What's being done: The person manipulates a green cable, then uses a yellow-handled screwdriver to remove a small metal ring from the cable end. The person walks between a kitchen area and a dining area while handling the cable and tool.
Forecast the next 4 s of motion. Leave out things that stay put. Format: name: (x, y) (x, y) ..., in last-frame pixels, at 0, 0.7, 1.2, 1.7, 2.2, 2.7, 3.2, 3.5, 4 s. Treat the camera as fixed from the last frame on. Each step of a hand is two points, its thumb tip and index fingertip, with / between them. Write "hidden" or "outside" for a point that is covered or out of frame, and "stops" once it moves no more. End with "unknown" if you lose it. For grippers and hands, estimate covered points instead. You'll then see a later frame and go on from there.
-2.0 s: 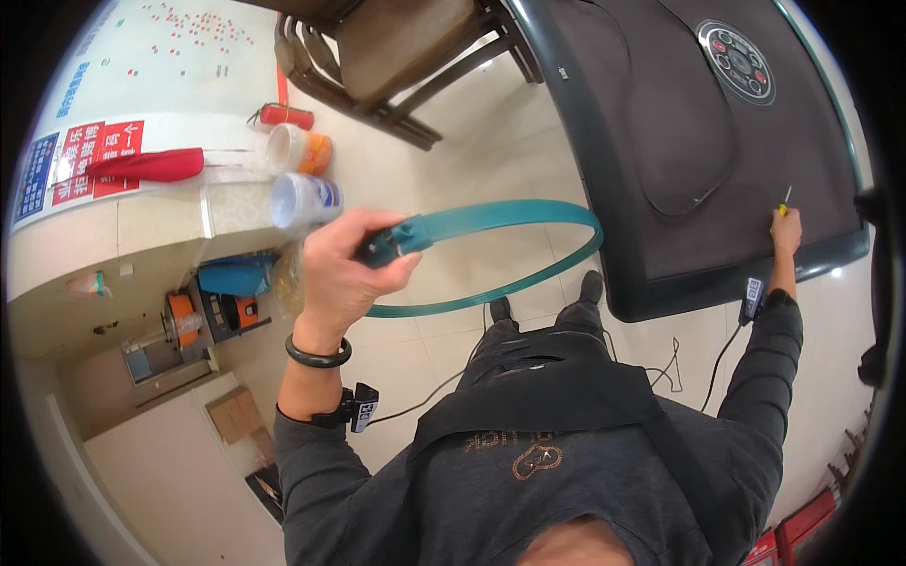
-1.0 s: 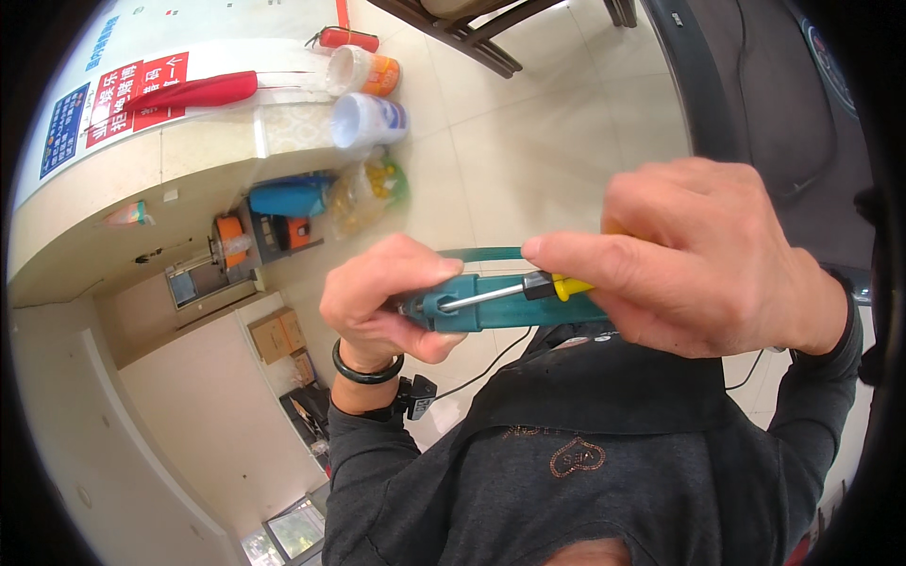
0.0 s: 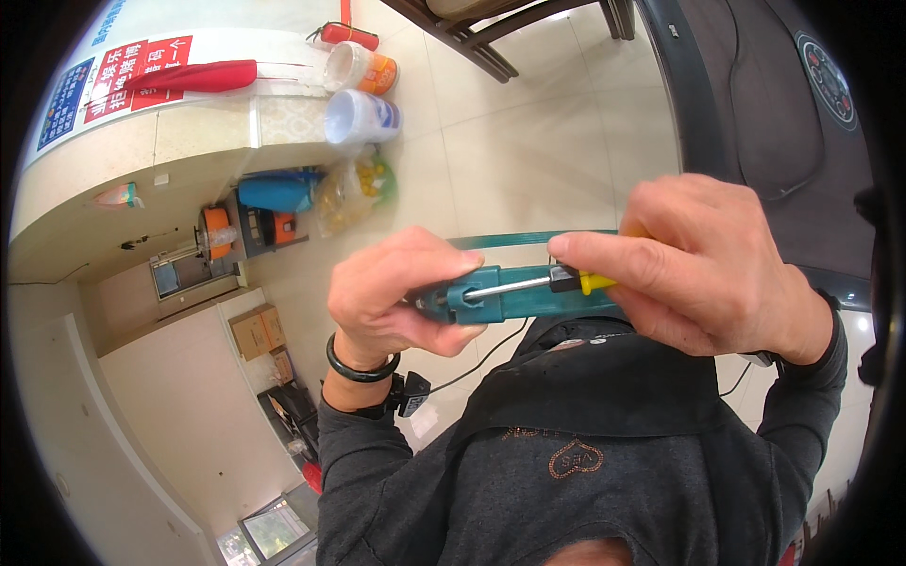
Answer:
teal plastic hoop band: (512, 297) (501, 303) (542, 254) (560, 251) (549, 288) (540, 342) (685, 375) (779, 358) (807, 349)
yellow-handled screwdriver: (566, 279) (554, 284) (600, 237) (602, 226) (594, 266) (580, 327) (717, 377) (797, 357) (826, 347)
left hand: (478, 303)/(473, 254) (468, 304)/(460, 257) (494, 279)/(492, 231) (516, 284)/(512, 235) (522, 323)/(481, 260) (534, 373)/(499, 327) (655, 395)/(660, 338) (761, 380)/(775, 331) (806, 326)/(827, 300)
right hand: (628, 270)/(569, 245) (600, 289)/(571, 247) (623, 246)/(634, 208) (614, 242)/(611, 204) (601, 283)/(600, 254) (589, 340)/(593, 317) (709, 388)/(729, 375) (793, 366)/(808, 354) (823, 354)/(835, 342)

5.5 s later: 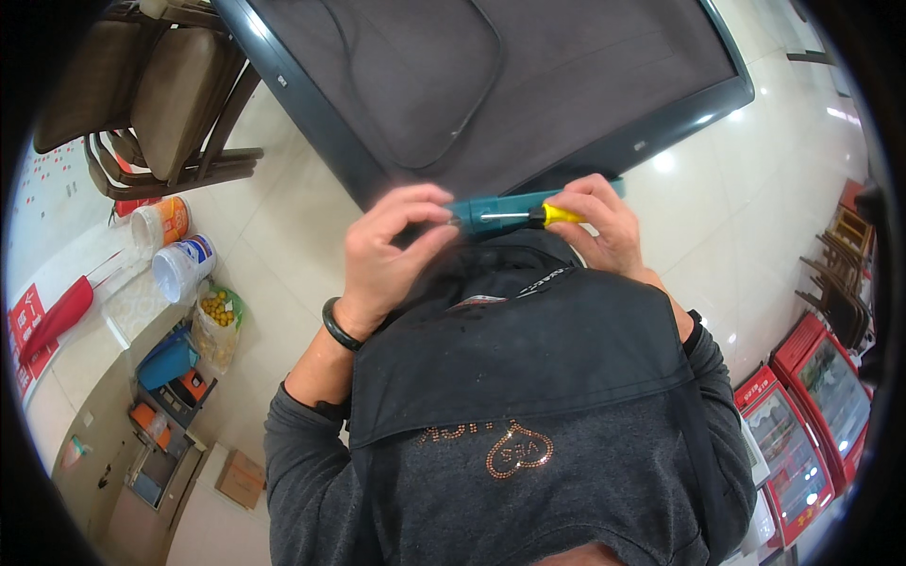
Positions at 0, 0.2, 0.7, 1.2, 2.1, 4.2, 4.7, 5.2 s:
teal plastic hoop band: (495, 211) (496, 211) (491, 215) (492, 216) (490, 208) (487, 181) (481, 171) (480, 168)
yellow-handled screwdriver: (539, 215) (537, 217) (533, 216) (531, 219) (533, 214) (529, 191) (526, 181) (524, 178)
small metal nut: hidden hidden hidden hidden hidden (442, 178) (440, 166) (438, 160)
left hand: (450, 231)/(442, 213) (448, 229)/(441, 215) (444, 235)/(437, 216) (442, 231)/(438, 218) (440, 215)/(438, 206) (434, 192)/(433, 175) (429, 174)/(431, 156) (428, 165)/(430, 155)
right hand: (547, 226)/(551, 203) (543, 228)/(549, 205) (542, 227)/(546, 204) (542, 226)/(547, 207) (541, 225)/(549, 208) (525, 208)/(541, 193) (523, 194)/(541, 185) (513, 188)/(535, 176)

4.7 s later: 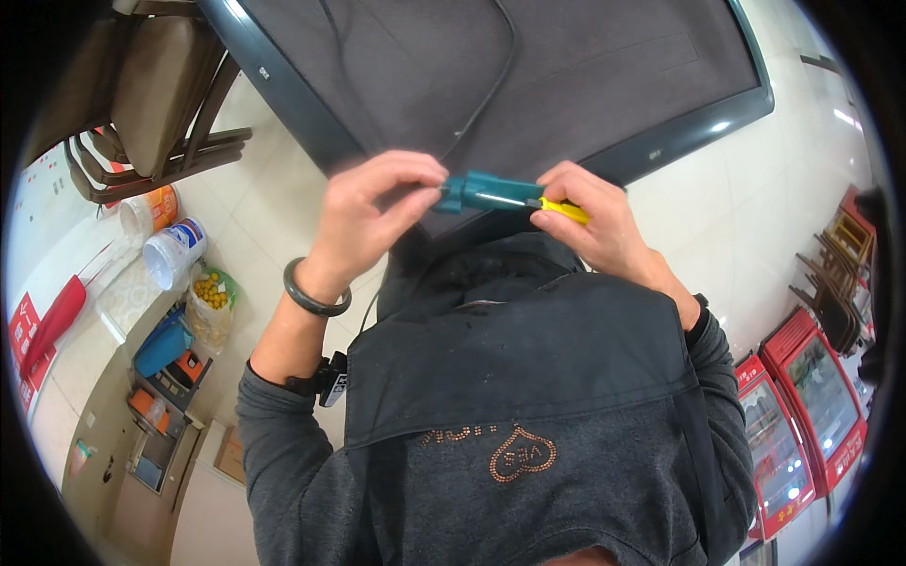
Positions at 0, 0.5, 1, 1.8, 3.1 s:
small metal nut: (443, 188) (441, 180) (439, 176) stops
left hand: (431, 196)/(434, 177) (430, 185)/(432, 174) (427, 183)/(431, 169) stops
right hand: (532, 219)/(552, 208) (522, 211)/(546, 199) (520, 202)/(547, 193) stops

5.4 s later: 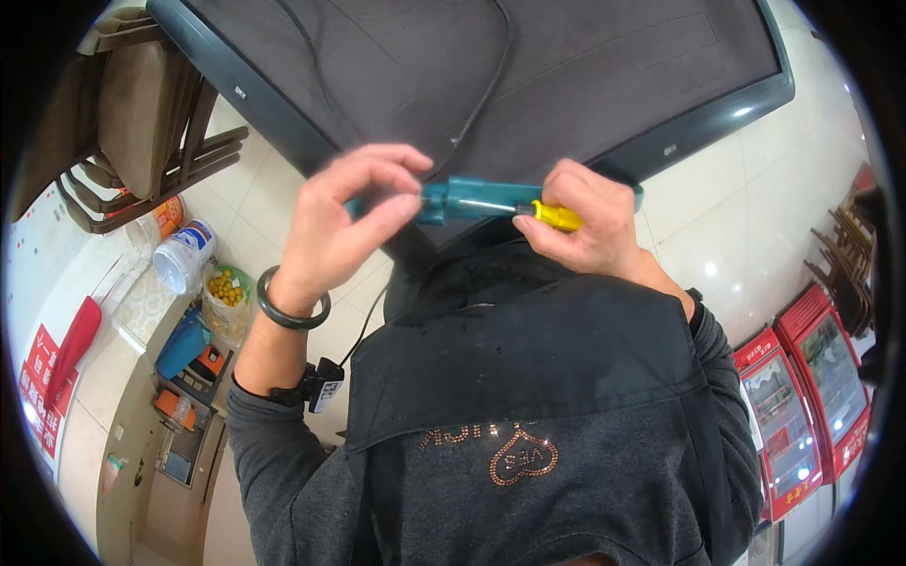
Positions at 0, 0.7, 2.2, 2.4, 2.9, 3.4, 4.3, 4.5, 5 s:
teal plastic hoop band: (474, 197) (472, 197) (468, 196) (469, 196) (475, 187) (546, 187) (555, 184) (525, 185) (481, 208)
yellow-handled screwdriver: (528, 211) (526, 210) (523, 208) (524, 208) (528, 197) (584, 189) (585, 187) (570, 195) (541, 220)
small metal nut: (422, 200) (421, 198) (417, 202) (417, 203) (422, 193) (489, 189) (482, 172) (452, 183) (434, 190)
left hand: (407, 207)/(406, 195) (411, 211)/(407, 197) (405, 205)/(405, 196) (403, 214)/(405, 199) (407, 209)/(411, 190) (466, 190)/(483, 167) (464, 177)/(478, 158) (432, 194)/(434, 177) (421, 209)/(426, 202)
right hand: (517, 218)/(551, 207) (514, 219)/(550, 207) (512, 215)/(548, 211) (515, 212)/(549, 208) (519, 202)/(559, 204) (577, 197)/(606, 199) (574, 193)/(606, 200) (555, 202)/(602, 206) (530, 223)/(586, 225)

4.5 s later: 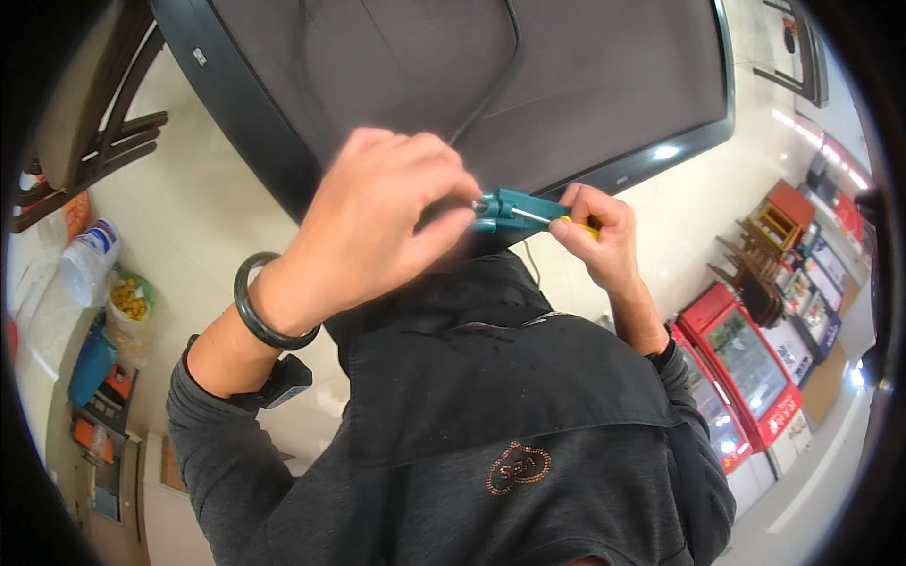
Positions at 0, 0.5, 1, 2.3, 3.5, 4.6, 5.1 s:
teal plastic hoop band: (515, 208) (484, 231) (478, 220) (480, 203) (478, 201) (475, 197) (472, 194)
yellow-handled screwdriver: (559, 222) (536, 244) (530, 235) (532, 223) (530, 221) stops
small metal nut: (477, 205) (456, 210) (435, 215) (435, 193) (432, 189) (398, 167) (385, 141)
left hand: (451, 214)/(459, 197) (431, 229)/(449, 223) (416, 225)/(437, 206) (421, 201)/(430, 180) (420, 191)/(424, 177) (388, 180)/(403, 153) (369, 156)/(388, 125)
right hand: (548, 228)/(585, 234) (527, 248)/(574, 251) (518, 239)/(562, 241) (523, 224)/(560, 231) (520, 223)/(557, 227) stops

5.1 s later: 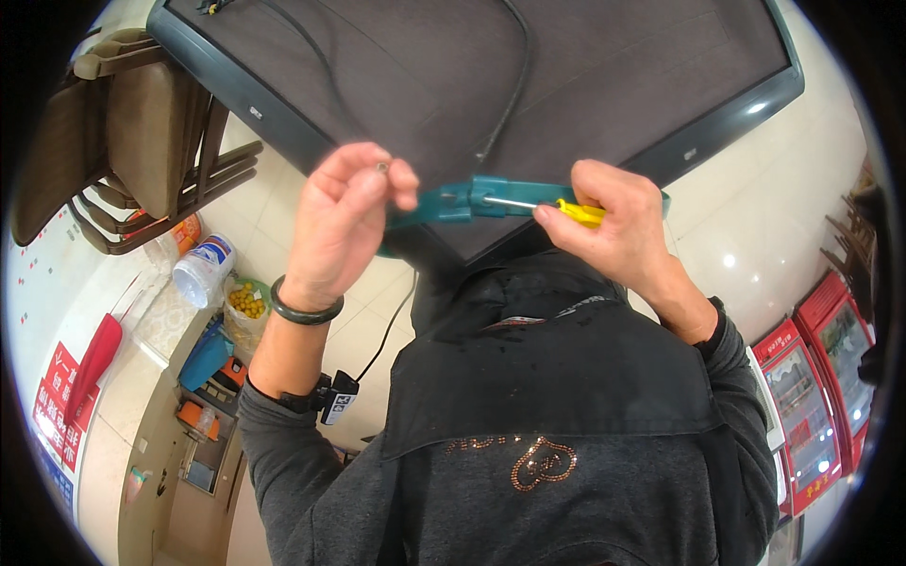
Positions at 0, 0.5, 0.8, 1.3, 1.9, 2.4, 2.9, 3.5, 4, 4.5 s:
teal plastic hoop band: (493, 194) (491, 192) (493, 196) (490, 195) (492, 188) (498, 165) (503, 127) (513, 160) stops
yellow-handled screwdriver: (553, 207) (552, 206) (551, 208) (550, 208) (555, 203) (565, 181) (565, 137) (597, 149) (537, 138) (534, 141)
small metal nut: (382, 167) (391, 172) (430, 191) (436, 197) (435, 195) (434, 188) (447, 142) (459, 137) (455, 137) (449, 131)
left hand: (371, 182)/(381, 153) (386, 182)/(394, 160) (418, 199)/(419, 187) (421, 202)/(420, 189) (423, 204)/(421, 186) (426, 195)/(422, 181) (443, 149)/(438, 137) (456, 146)/(450, 131) (446, 145)/(440, 126) (439, 138)/(436, 121)
right hand: (543, 210)/(589, 209) (542, 210)/(586, 211) (543, 212)/(588, 212) (541, 211)/(590, 211) (544, 205)/(592, 206) (552, 183)/(600, 191) (552, 139)/(593, 144) (585, 155)/(636, 164) (521, 153)/(582, 138) (517, 152)/(584, 151)

